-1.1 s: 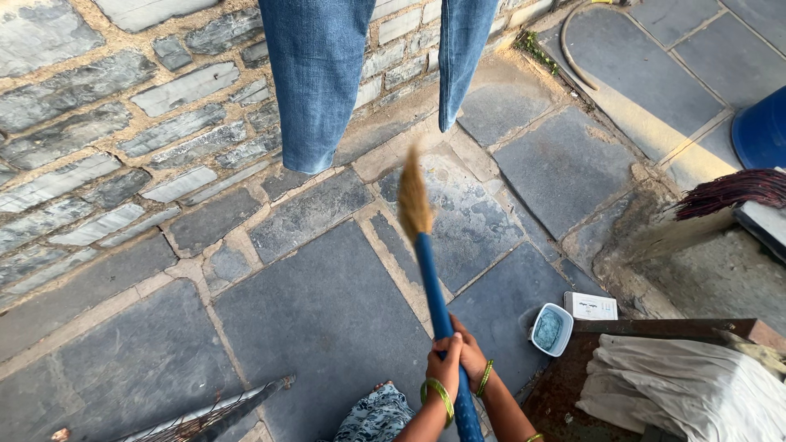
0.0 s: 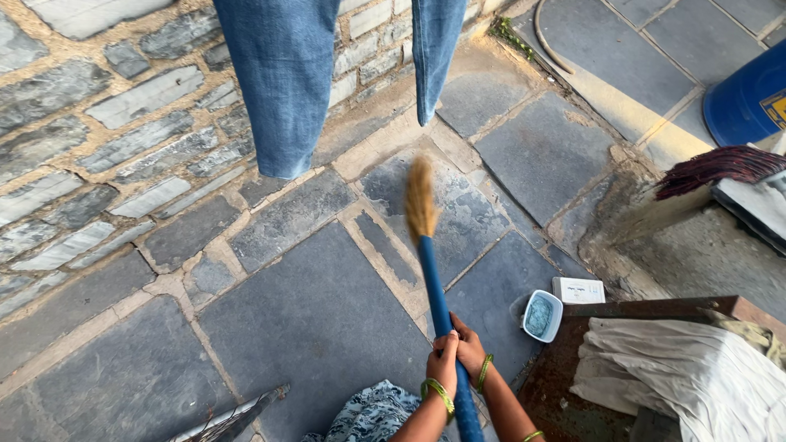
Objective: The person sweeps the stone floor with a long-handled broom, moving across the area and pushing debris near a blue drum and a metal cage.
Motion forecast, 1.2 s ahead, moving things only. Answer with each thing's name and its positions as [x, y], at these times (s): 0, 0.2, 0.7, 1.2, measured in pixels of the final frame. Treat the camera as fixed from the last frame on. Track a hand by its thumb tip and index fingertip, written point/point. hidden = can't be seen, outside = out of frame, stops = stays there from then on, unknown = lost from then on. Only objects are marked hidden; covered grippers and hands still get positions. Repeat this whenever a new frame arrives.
grass broom with blue handle: [434, 285] [419, 302] [464, 314] [455, 279]
left hand: [453, 334]/[459, 345] [459, 345]/[456, 351] [502, 353]/[512, 374] [492, 345]/[501, 354]
right hand: [439, 342]/[451, 314] [446, 360]/[446, 327] [493, 362]/[491, 342] [485, 353]/[486, 314]

